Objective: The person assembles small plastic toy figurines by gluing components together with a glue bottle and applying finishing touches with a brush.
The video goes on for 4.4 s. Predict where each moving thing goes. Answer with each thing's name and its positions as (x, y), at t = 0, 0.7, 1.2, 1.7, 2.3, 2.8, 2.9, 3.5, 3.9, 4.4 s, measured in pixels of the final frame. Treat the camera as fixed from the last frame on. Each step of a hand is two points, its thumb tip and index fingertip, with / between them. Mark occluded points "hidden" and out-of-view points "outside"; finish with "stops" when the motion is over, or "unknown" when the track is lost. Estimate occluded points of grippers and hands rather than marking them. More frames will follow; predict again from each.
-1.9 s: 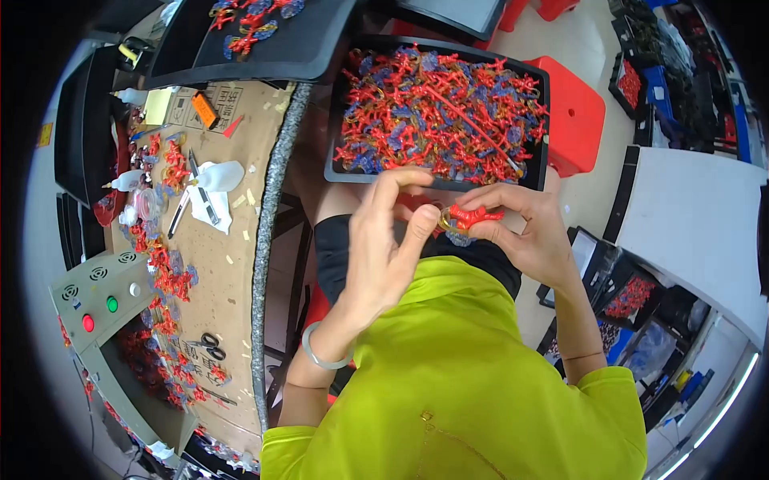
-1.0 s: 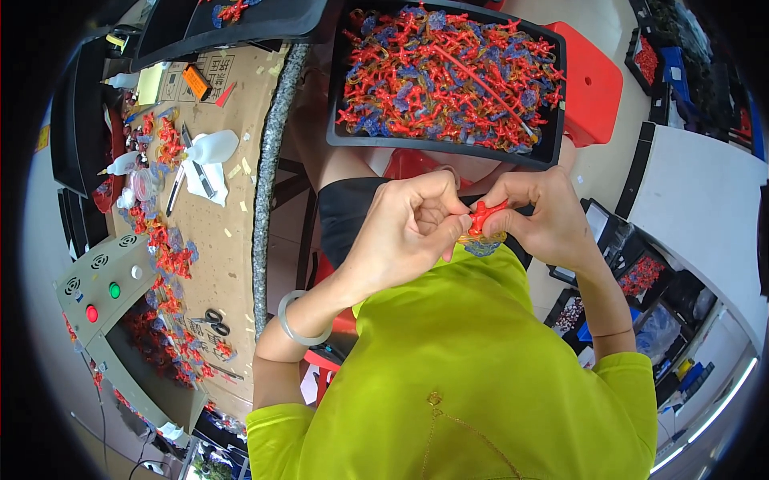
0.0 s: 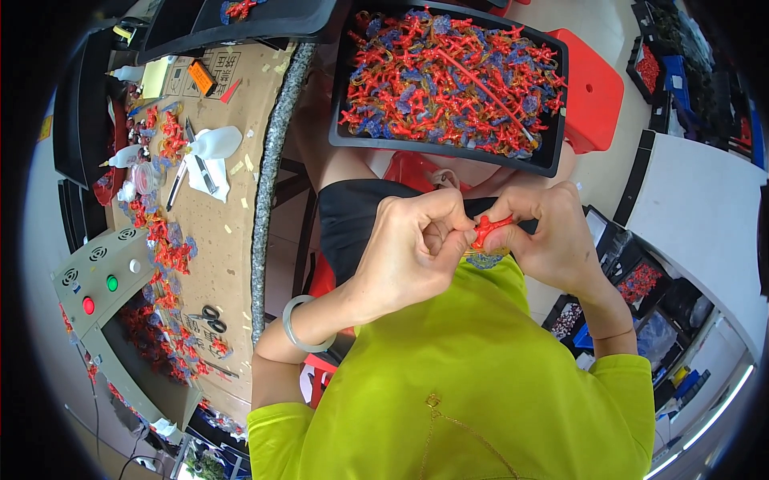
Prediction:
red toy figurine with blue base: (485, 236) (484, 247) (484, 248) (483, 247) (483, 245) (480, 239) (480, 239) (476, 228) (477, 227) (454, 220)
left hand: (458, 235)/(456, 240) (456, 246)/(454, 257) (457, 248)/(457, 258) (453, 251)/(453, 252) (453, 244)/(453, 253) (455, 238)/(450, 247) (454, 237)/(450, 246) (444, 229)/(445, 233) (443, 232)/(447, 230) (429, 216)/(427, 218)
right hand: (495, 231)/(493, 224) (499, 241)/(494, 236) (495, 246)/(492, 241) (490, 246)/(491, 237) (490, 241)/(490, 235) (480, 243)/(481, 235) (479, 242)/(480, 235) (480, 230)/(477, 219) (483, 226)/(478, 218) (454, 221)/(455, 213)

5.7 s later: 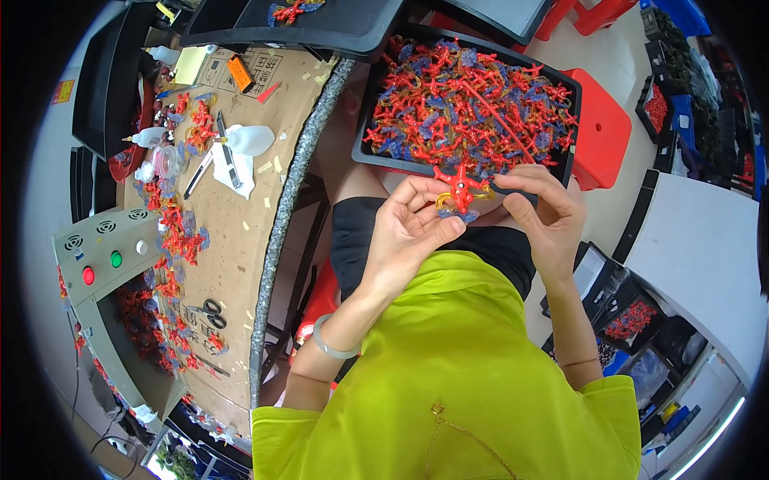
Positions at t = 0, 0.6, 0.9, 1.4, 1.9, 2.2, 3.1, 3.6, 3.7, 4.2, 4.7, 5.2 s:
red toy figurine with blue base: (461, 193) (458, 192) (456, 192) (419, 128) outside stops
red toy figurine with blue base: hidden hidden hidden hidden hidden hidden hidden (316, 219) (299, 231) (379, 177) (441, 198) (443, 205)
long red-handled paintbrush: (499, 119) (499, 119) (499, 119) (499, 119) (487, 106) (509, 105) (198, 92) (122, 123) (114, 144) (475, 239) (517, 187) (506, 181)
left hand: (464, 225)/(449, 188) (468, 223)/(441, 189) (470, 223)/(439, 191) (427, 155)/(394, 128) (437, 97)/(429, 79) (448, 93)/(443, 74) (450, 148)/(432, 146) (329, 236)/(319, 235) (318, 248)/(298, 243) (394, 207)/(376, 159) (445, 223)/(412, 171) (449, 228)/(419, 170)
right hand: (503, 201)/(501, 179) (490, 188)/(488, 173) (488, 186)/(485, 171) (513, 175)/(510, 162) (510, 128)/(517, 125) (521, 124)/(527, 123) (183, 133)/(175, 124) (145, 155)/(153, 142) (114, 173)/(123, 160) (458, 179)/(437, 167) (449, 176)/(475, 169) (450, 177)/(484, 170)

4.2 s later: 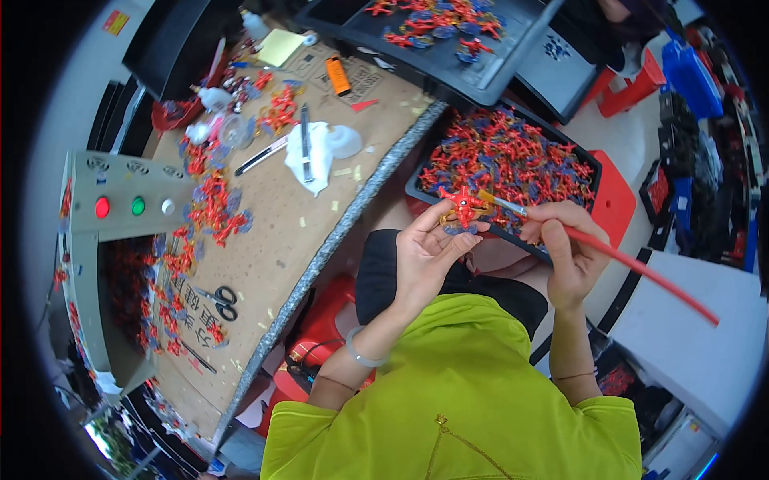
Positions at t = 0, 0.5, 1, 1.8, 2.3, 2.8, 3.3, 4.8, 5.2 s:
red toy figurine with blue base: (464, 208) (507, 237) (512, 241) (506, 241) (519, 247) (510, 248) (515, 241) hidden hidden
long red-handled paintbrush: (595, 245) (572, 237) (568, 232) (572, 239) (565, 224) (574, 239) (579, 230) (584, 267) (588, 276)
left hand: (474, 235)/(462, 193) (507, 257)/(488, 210) (513, 261)/(501, 210) (504, 250)/(495, 207) (511, 257)/(513, 219) (507, 260)/(503, 211) (517, 250)/(506, 205) (481, 190)/(483, 179) (484, 183)/(485, 167)
right hand: (548, 219)/(535, 208) (517, 220)/(535, 219) (521, 221)/(543, 221) (520, 232)/(549, 225) (535, 238)/(553, 221) (524, 240)/(554, 233) (526, 227)/(553, 220) (560, 223)/(569, 230) (569, 233)/(574, 242)

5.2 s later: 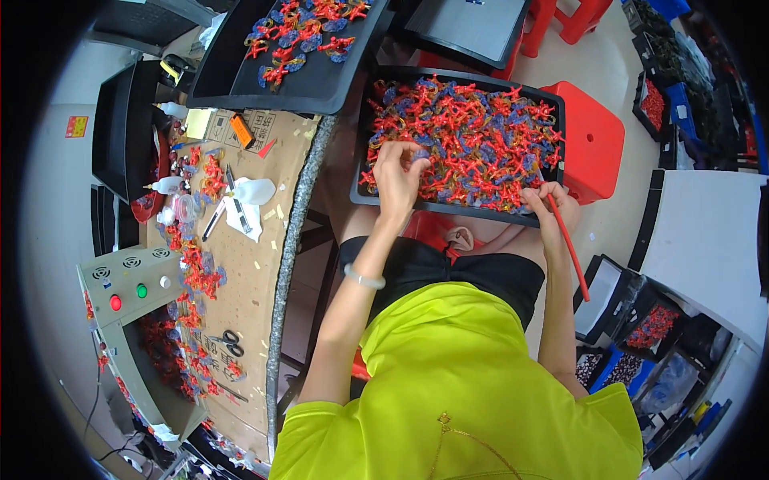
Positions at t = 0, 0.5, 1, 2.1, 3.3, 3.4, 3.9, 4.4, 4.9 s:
red toy figurine with blue base: (417, 156) (449, 214) (447, 231) (452, 238) (442, 222) (449, 231) (445, 220) (438, 226) (442, 230)
long red-handled paintbrush: (565, 234) (518, 216) (520, 215) (547, 189) (512, 235) (513, 226) (536, 208) (536, 259) (546, 248)
left hand: (420, 166)/(414, 150) (455, 239)/(433, 201) (446, 244)/(425, 207) (456, 254)/(448, 215) (447, 241)/(422, 198) (429, 233)/(424, 192) (461, 254)/(431, 192) (456, 256)/(421, 201) (457, 258)/(423, 205)
right hand: (530, 190)/(539, 198) (463, 195)/(487, 186) (459, 208)/(485, 200) (491, 212)/(480, 217) (473, 220)/(488, 216) (478, 217)/(497, 215) (525, 188)/(502, 165) (494, 250)/(486, 239) (491, 252)/(487, 250)

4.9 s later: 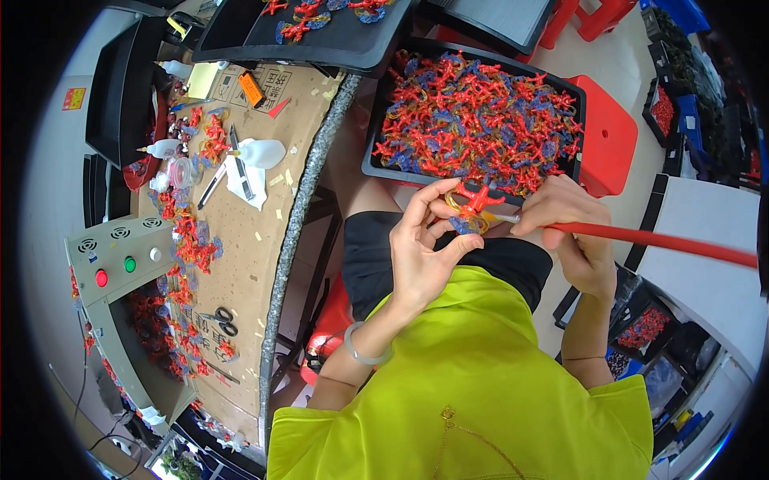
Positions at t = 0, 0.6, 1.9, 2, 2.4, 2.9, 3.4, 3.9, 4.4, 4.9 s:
red toy figurine with blue base: (473, 208) (471, 205) (460, 216) (459, 216) (460, 218) (452, 224) (461, 209) (465, 215) (378, 221) (289, 228)
long red-handled paintbrush: (613, 233) (606, 252) (509, 122) stops
white glue bottle with yellow nozzle: (262, 154) (262, 154) (262, 154) (262, 154) (262, 154) (262, 154) (262, 154) (262, 154) (262, 154) (276, 145)
left hand: (487, 240)/(455, 179) (485, 236)/(449, 178) (461, 225)/(435, 188) (460, 227)/(433, 189) (457, 228)/(437, 197) (433, 212)/(463, 197) (462, 223)/(441, 179) (461, 229)/(442, 191) (383, 234)/(342, 218) (297, 240)/(263, 234)
right hand: (532, 235)/(528, 232) (517, 243)/(508, 232) (467, 188)/(467, 200) (465, 186)/(465, 200) (457, 182)/(468, 204) (463, 206)/(456, 200) (471, 183)/(469, 197) (469, 187)/(471, 205) (407, 150)/(396, 132) (279, 165)/(270, 134)

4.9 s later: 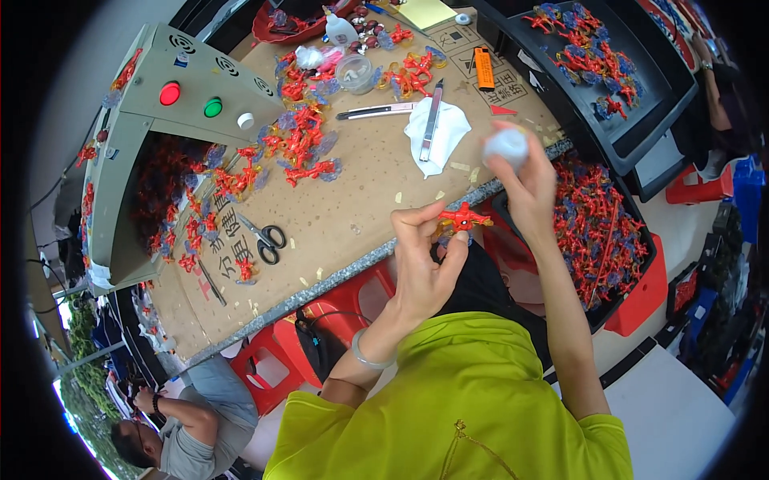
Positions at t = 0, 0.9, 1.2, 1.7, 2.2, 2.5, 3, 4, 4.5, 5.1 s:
red toy figurine with blue base: (461, 222) (512, 225) (513, 226) (514, 225) (508, 223) (487, 222) (498, 248) (542, 269) (551, 270) (551, 260)
white glue bottle with yellow nozzle: (506, 148) (558, 296) (557, 293) (552, 295) (579, 288) (546, 165) (484, 127) stops
left hand: (456, 236)/(433, 208) (501, 241)/(489, 217) (503, 240)/(492, 214) (503, 241)/(497, 212) (501, 238)/(484, 206) (487, 231)/(474, 217) (487, 249)/(489, 240) (548, 274)/(547, 271) (554, 276)/(555, 273) (549, 254)/(553, 268)
right hand: (487, 161)/(496, 129) (528, 294)/(574, 274) (528, 291)/(572, 270) (527, 290)/(569, 270) (552, 289)/(595, 260) (526, 175)/(538, 150) (529, 171)/(530, 152) (562, 272)/(566, 271) (568, 272)/(572, 278) (569, 261)/(574, 256)

